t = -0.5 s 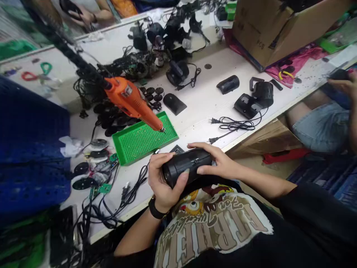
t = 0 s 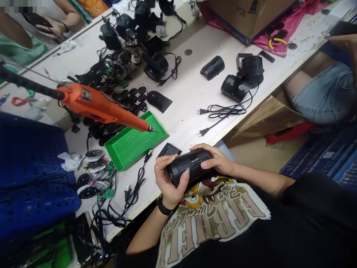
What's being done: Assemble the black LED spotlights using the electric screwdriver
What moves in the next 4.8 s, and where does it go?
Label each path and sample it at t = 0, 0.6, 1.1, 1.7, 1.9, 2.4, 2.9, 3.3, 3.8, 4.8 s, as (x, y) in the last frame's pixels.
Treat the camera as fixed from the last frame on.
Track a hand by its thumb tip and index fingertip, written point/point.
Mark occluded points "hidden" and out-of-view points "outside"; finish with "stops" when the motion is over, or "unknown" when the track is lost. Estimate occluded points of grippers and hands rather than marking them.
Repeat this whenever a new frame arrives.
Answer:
black LED spotlight with power cord: (190, 167) (197, 164) (179, 118) (166, 36) (208, 40) (286, 75) (267, 58) (257, 58) stops
left hand: (187, 170)/(175, 160) (203, 182)/(165, 148) (172, 103)/(174, 104) outside outside/(200, 22) (297, 54)/(275, 70) (229, 95)/(230, 108) (201, 126)/(203, 130) (194, 129)/(197, 132) (193, 133)/(195, 135)
right hand: (200, 167)/(191, 151) (208, 154)/(199, 146) (204, 156)/(199, 131) (233, 107)/(225, 108) (275, 83)/(271, 78) (279, 93)/(284, 86) (264, 62)/(269, 64) (264, 59)/(264, 62) (262, 64)/(260, 68) (252, 87)/(257, 85)

